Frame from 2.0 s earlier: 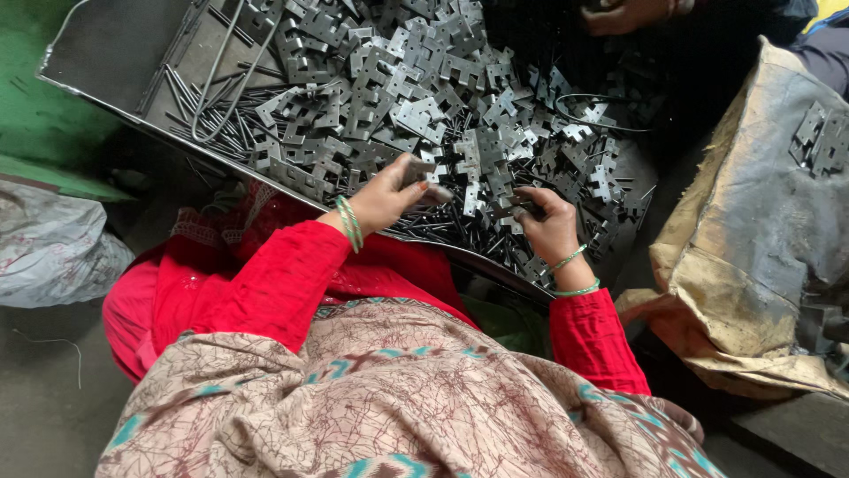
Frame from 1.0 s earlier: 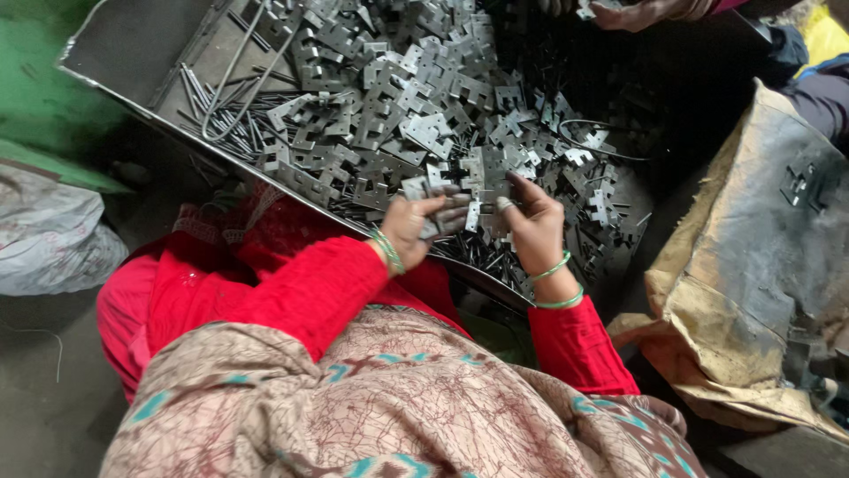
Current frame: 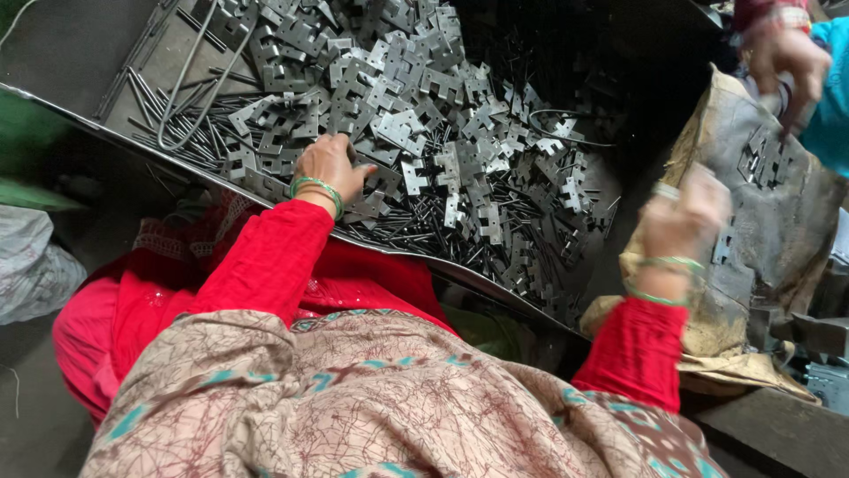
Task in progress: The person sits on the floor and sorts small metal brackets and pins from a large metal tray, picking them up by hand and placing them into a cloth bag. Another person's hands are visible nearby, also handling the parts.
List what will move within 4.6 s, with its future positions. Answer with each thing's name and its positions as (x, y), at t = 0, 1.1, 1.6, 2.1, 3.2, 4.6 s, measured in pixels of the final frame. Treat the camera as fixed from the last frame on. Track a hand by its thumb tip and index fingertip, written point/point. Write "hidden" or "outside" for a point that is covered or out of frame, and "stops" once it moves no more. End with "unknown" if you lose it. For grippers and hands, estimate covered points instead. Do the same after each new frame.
steel hinge leaf: hidden (464, 163) (508, 204) (512, 205) (687, 197) (735, 253)
left hand: (367, 168)/(344, 155) (309, 114)/(325, 115) (415, 199)/(414, 198) (409, 176)/(406, 177) (372, 205)/(342, 153) (412, 217)/(412, 213)
right hand: (681, 203)/(694, 172) (468, 165)/(479, 143) (511, 195)/(516, 181) (522, 190)/(523, 178) (674, 205)/(690, 182) (497, 192)/(500, 175)

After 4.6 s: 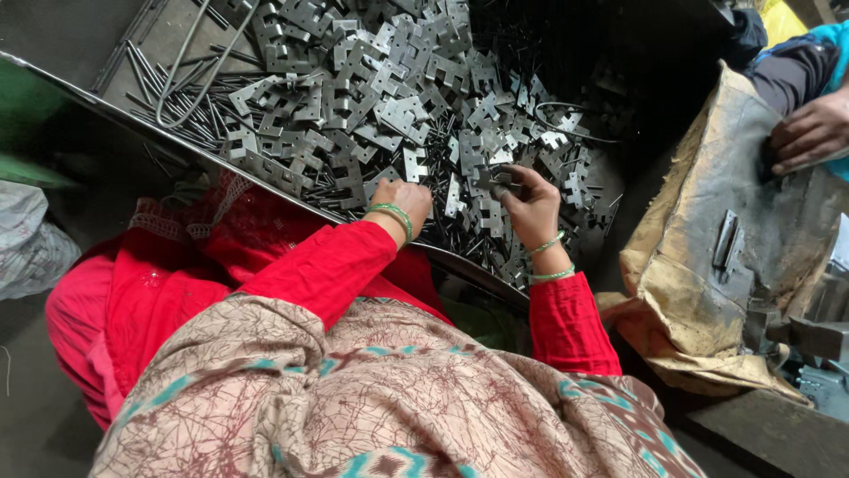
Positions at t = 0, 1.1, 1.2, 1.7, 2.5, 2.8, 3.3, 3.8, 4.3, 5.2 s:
steel hinge leaf: (496, 178) (486, 168) (482, 173) (508, 194) (743, 262) stops
steel hinge leaf: (382, 179) (401, 174) (405, 177) (508, 194) (743, 262) stops
steel hinge leaf: hidden hidden hidden hidden hidden (471, 193) (496, 186) (480, 168) (443, 205) (735, 266)
steel hinge leaf: hidden hidden hidden hidden hidden (369, 157) (413, 201) (363, 162) (443, 205) (735, 266)
left hand: (413, 210)/(413, 206) (423, 176)/(431, 170) (426, 179)/(437, 169) (417, 216)/(399, 193) (371, 133)/(375, 136) (366, 105)/(384, 99) (415, 216)/(410, 208) (385, 156)/(391, 153) (442, 215)/(440, 180) (363, 212)/(366, 191)
right hand: (500, 188)/(504, 171) (487, 189)/(497, 149) (476, 186)/(488, 145) (498, 209)/(494, 185) (602, 201)/(597, 186) (468, 211)/(474, 191) (513, 178)/(512, 169) (476, 177)/(475, 151) (443, 217)/(443, 181) (571, 194)/(573, 182)

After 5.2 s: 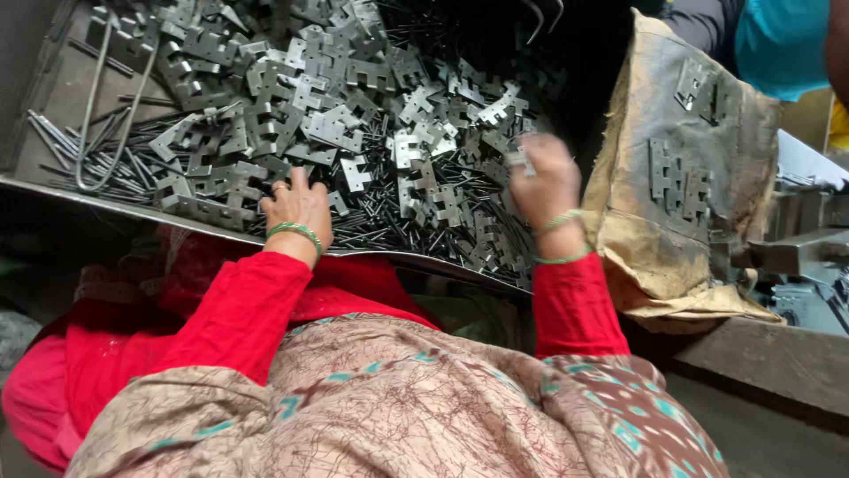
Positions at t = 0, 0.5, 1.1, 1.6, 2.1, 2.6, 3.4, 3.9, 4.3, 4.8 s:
steel hinge leaf: hidden (419, 159) (415, 172) (389, 190) (409, 177) (399, 192) (403, 175) (381, 186) (708, 179) (689, 204)
steel hinge leaf: hidden hidden hidden hidden (283, 159) (312, 184) (277, 173) (381, 186) (708, 179) (689, 204)
left hand: (316, 221)/(313, 198) (316, 209)/(315, 201) (313, 213)/(315, 204) (324, 223)/(316, 207) (325, 158)/(324, 144) (338, 196)/(328, 182) (322, 161)/(323, 163) (377, 198)/(379, 185) (279, 200)/(246, 182) (319, 178)/(312, 168)
right hand: (520, 158)/(519, 145) (416, 174)/(429, 145) (430, 184)/(424, 165) (403, 190)/(397, 170) (425, 184)/(422, 164) (414, 194)/(409, 173) (425, 185)/(417, 157) (402, 195)/(393, 166) (665, 180)/(677, 161) (420, 182)/(415, 146)

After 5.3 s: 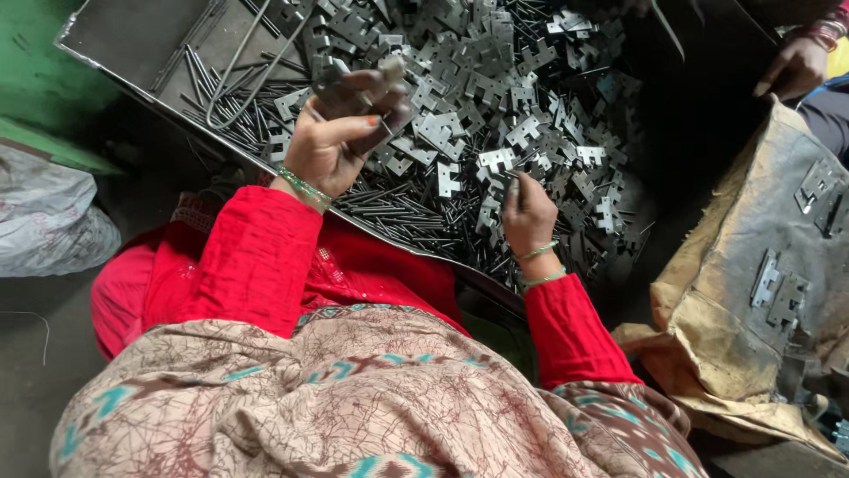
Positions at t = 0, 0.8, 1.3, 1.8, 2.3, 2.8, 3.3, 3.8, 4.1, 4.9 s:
steel hinge leaf: (511, 190) (504, 201) (456, 193) (730, 232) (740, 257) (750, 282) stops
steel hinge leaf: (342, 90) (370, 138) (445, 190) (730, 232) (740, 257) (750, 282) stops
steel hinge leaf: hidden hidden hidden hidden hidden (491, 147) (523, 201) (495, 201) (444, 198) (579, 216)
steel hinge leaf: hidden hidden hidden hidden (440, 184) (387, 118) (406, 165) (383, 163) (438, 188) (579, 216)
left hand: (373, 117)/(376, 83) (397, 143)/(394, 148) (445, 170)/(466, 190) (390, 174)/(394, 148) (426, 178)/(425, 167) (378, 122)/(403, 103) (405, 186)/(398, 178) (401, 155)/(412, 158) (455, 175)/(460, 183) (341, 165)/(333, 152)
right hand: (512, 180)/(515, 171) (512, 200)/(511, 181) (455, 237)/(446, 200) (714, 250)/(735, 227) (700, 253)/(725, 232) (497, 175)/(479, 150) (527, 206)/(524, 196) (499, 209)/(504, 180) (454, 224)/(453, 189) (585, 231)/(587, 201)

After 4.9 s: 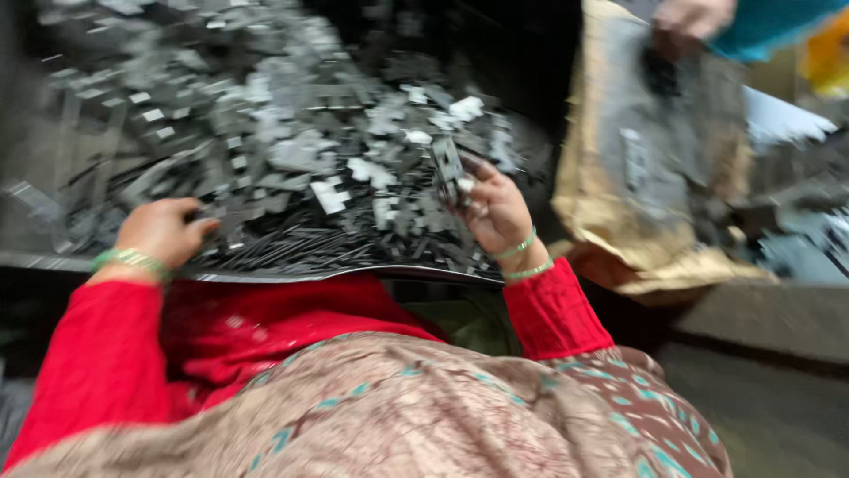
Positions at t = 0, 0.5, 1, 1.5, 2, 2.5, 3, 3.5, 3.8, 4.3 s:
steel hinge leaf: (450, 173) (642, 167) (652, 165) (652, 165) (652, 165) hidden hidden hidden hidden hidden
steel hinge leaf: (450, 173) (642, 167) (652, 165) (652, 165) (652, 165) hidden hidden hidden hidden hidden
steel hinge leaf: hidden hidden hidden (358, 168) (390, 174) (402, 176) (314, 208) (553, 122) (658, 164) (642, 164)
steel hinge leaf: hidden hidden hidden (140, 178) (139, 192) (139, 207) (300, 222) (551, 123) (657, 165) (646, 166)
left hand: (216, 223)/(204, 213) (314, 218)/(305, 217) (313, 242)/(304, 216) (192, 168)/(207, 163) (231, 215)/(227, 212) (183, 181)/(190, 183) (289, 198)/(308, 187) (308, 243)/(288, 211) (304, 249)/(293, 229) (334, 256)/(323, 245)
right hand: (468, 182)/(458, 153) (650, 175)/(648, 160) (443, 166)/(439, 143) (368, 180)/(360, 147) (390, 178)/(385, 161) (414, 161)/(405, 149) (341, 203)/(331, 179) (556, 139)/(563, 123) (659, 170)/(665, 155) (428, 181)/(421, 161)

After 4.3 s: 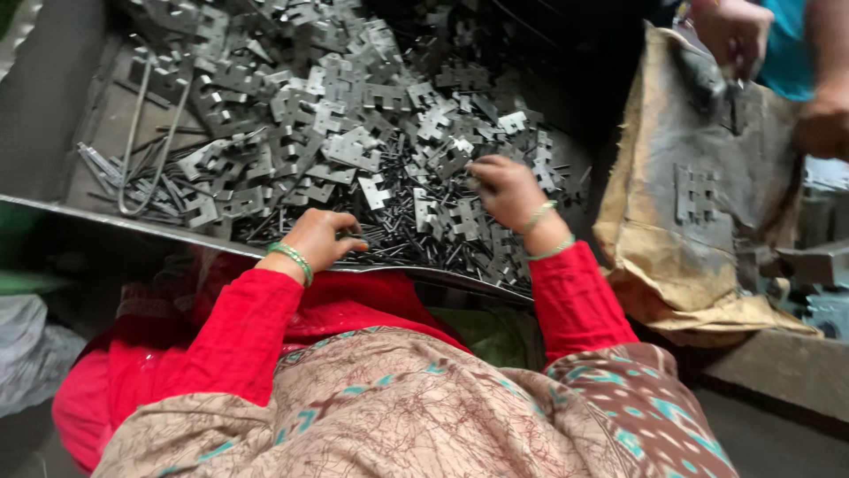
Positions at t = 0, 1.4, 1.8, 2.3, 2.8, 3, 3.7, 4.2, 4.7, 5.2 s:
steel hinge leaf: hidden (445, 199) (448, 182) (458, 191) (361, 189) (389, 185) (689, 160) (691, 184) stops
steel hinge leaf: hidden hidden (336, 201) (337, 184) (355, 191) (389, 185) (689, 160) (691, 184) stops
steel hinge leaf: hidden hidden hidden hidden hidden hidden hidden (317, 182) (345, 190) (360, 182)
left hand: (367, 246)/(358, 233) (340, 220)/(338, 208) (332, 205)/(340, 200) (344, 193)/(348, 187) (344, 161)/(378, 165) (375, 168)/(402, 177) (350, 186)/(357, 180) (311, 173)/(304, 164) (356, 200)/(354, 192) (374, 199)/(359, 191)
right hand: (469, 184)/(465, 163) (451, 201)/(436, 185) (462, 173)/(464, 159) (474, 167)/(472, 158) (382, 204)/(374, 161) (406, 200)/(397, 161) (685, 177)/(698, 148) (535, 175)/(533, 159) (422, 201)/(408, 181) (457, 203)/(452, 186)

